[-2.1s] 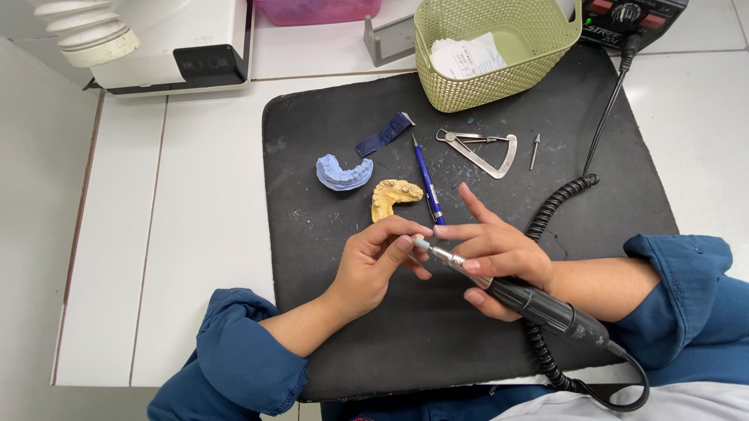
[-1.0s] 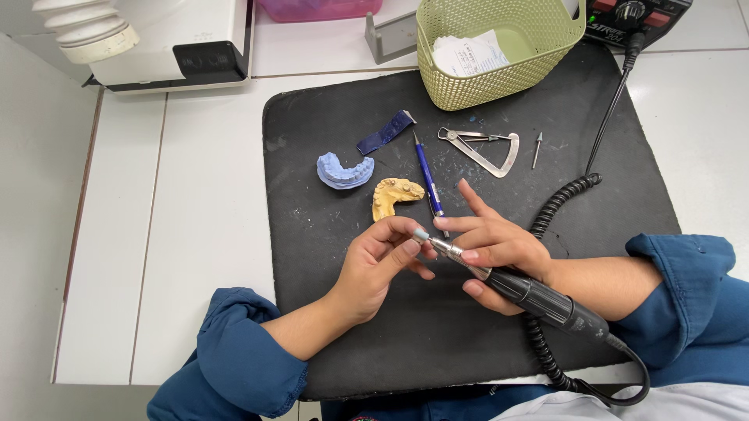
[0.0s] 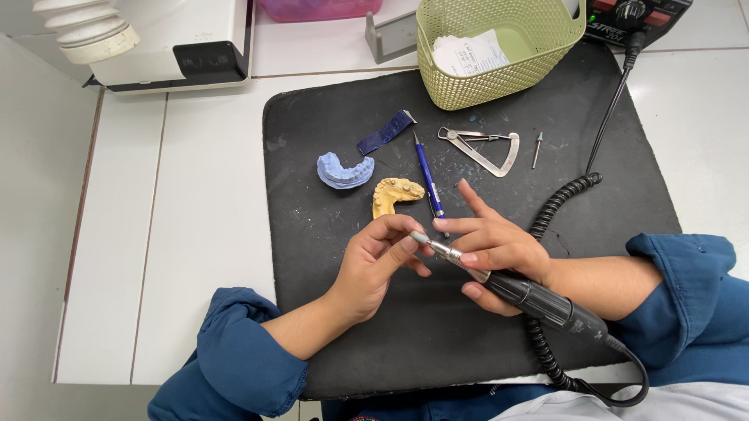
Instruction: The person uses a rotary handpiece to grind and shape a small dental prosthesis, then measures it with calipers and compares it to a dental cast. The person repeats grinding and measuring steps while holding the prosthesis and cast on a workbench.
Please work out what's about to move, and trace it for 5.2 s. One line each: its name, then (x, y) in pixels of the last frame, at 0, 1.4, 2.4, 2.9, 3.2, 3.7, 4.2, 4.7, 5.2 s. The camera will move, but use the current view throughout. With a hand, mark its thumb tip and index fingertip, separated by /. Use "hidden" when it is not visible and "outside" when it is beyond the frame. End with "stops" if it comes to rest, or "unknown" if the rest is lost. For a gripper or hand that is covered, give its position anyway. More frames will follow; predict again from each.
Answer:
black rotary handpiece: (520, 292) (520, 289) (445, 286) (432, 283) stops
small beige dental prosthesis: (417, 237) (415, 236) (387, 212) (392, 216) (393, 220) stops
metal calipers: (482, 151) (482, 151) (482, 151) (482, 151) (460, 152) (474, 143) (451, 225) (467, 203) (467, 223)
left hand: (410, 240)/(420, 232) (409, 240)/(421, 231) (382, 219)/(390, 206) (384, 222)/(400, 213) (385, 224)/(404, 215) (393, 229)/(408, 217) stops
right hand: (465, 284)/(465, 261) (469, 279)/(470, 255) (445, 237)/(433, 224) (467, 179)/(463, 150) (469, 170)/(470, 128) (465, 160)/(482, 129) (451, 243)/(450, 213) (487, 175)/(468, 160) (483, 184)/(449, 176)

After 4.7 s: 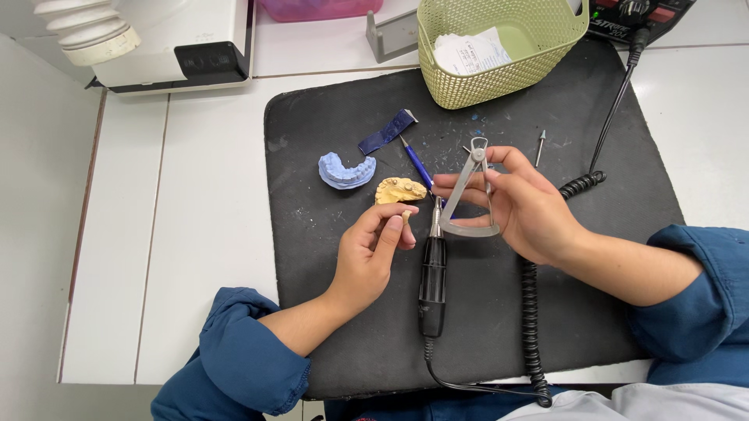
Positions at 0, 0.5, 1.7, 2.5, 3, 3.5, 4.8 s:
metal calipers: (472, 196) (472, 217) (466, 253) (470, 254) (470, 247) (465, 239) (446, 239)
right hand: (491, 171)/(472, 156) (487, 180)/(453, 173) (463, 244)/(426, 227) (466, 228)/(430, 233) (470, 218)/(463, 241) (467, 227)/(466, 249) (467, 260)/(451, 244)

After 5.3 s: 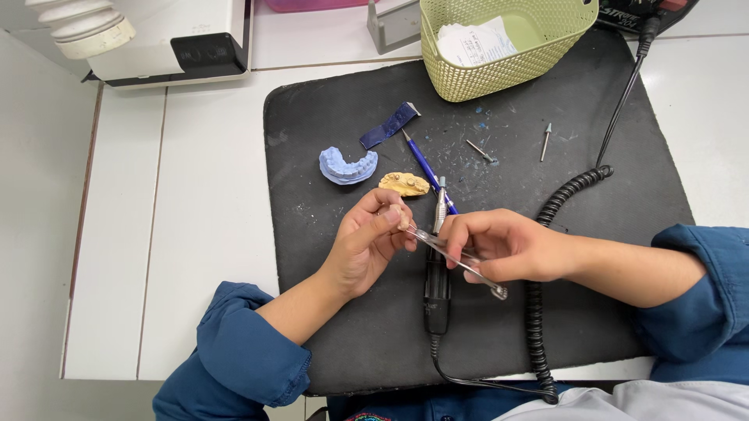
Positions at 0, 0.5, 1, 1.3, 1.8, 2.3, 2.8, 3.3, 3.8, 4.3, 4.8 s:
metal calipers: (458, 258) (474, 239) (471, 246) (470, 247) (470, 241) (470, 241) (467, 249) (443, 264) (448, 259) (460, 260) (468, 251)
left hand: (394, 208)/(401, 203) (398, 214)/(408, 211) (397, 212)/(404, 212) (395, 211)/(400, 213) (394, 208)/(399, 213) (393, 208)/(398, 215) (392, 208)/(399, 210) (401, 210)/(421, 196) (399, 213)/(407, 205) (396, 212)/(403, 210) (394, 212)/(397, 218)
right hand: (474, 275)/(455, 267) (498, 249)/(481, 243) (491, 228)/(475, 247) (481, 245)/(471, 249) (482, 241)/(470, 245) (482, 237)/(470, 246) (486, 261)/(462, 250) (462, 288)/(448, 270) (459, 278)/(458, 270) (469, 279)/(468, 267) (480, 245)/(466, 255)

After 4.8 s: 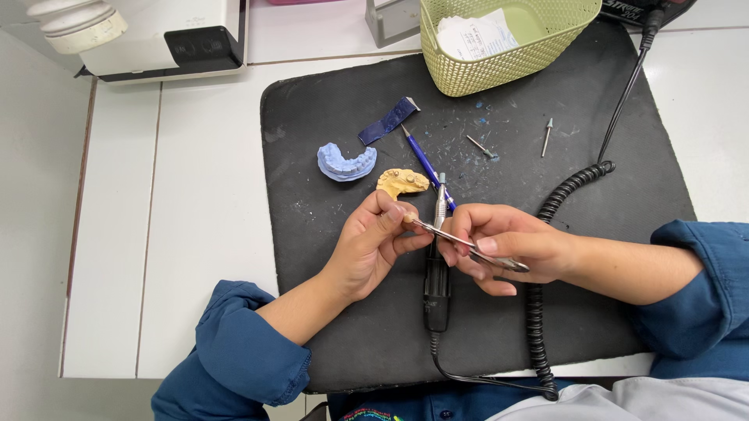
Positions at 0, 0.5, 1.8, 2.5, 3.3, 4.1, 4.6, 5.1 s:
metal calipers: (470, 247) (478, 241) (440, 251) (458, 247) (467, 237) stops
left hand: (395, 207)/(398, 213) (396, 210)/(398, 212) (398, 205)/(416, 184) (398, 207)/(411, 201) (405, 213)/(425, 196) (411, 219)/(423, 202) (411, 220)/(422, 200) (406, 213)/(420, 199)
right hand: (483, 241)/(468, 250) (488, 221)/(471, 243) (453, 271)/(443, 255) (465, 257)/(458, 254) (478, 239)/(468, 238) (482, 231)/(470, 238) (489, 225)/(468, 236) (482, 235)/(465, 238)

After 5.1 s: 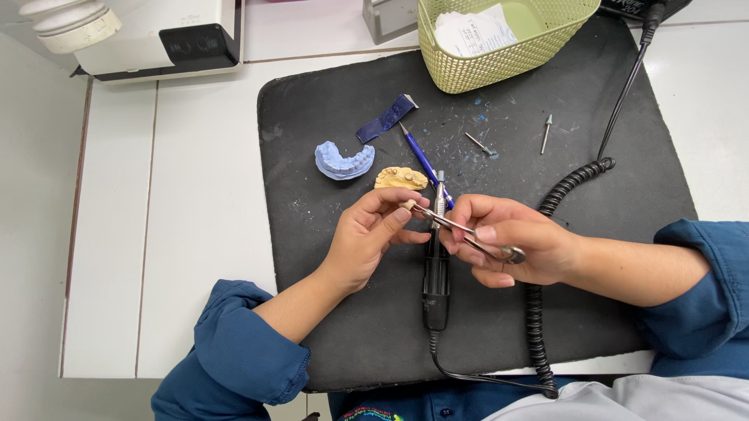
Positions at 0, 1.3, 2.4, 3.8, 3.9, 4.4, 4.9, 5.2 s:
black rotary handpiece: (435, 267) (571, 255) (548, 262) stops
small beige dental prosthesis: (408, 205) (415, 215) (427, 231) stops
metal calipers: (469, 235) (496, 148) stops
left hand: (405, 211)/(419, 196) (414, 226)/(415, 207) (423, 239)/(426, 220) stops
right hand: (481, 232)/(464, 236) (496, 222)/(517, 201) (486, 260)/(481, 232) stops

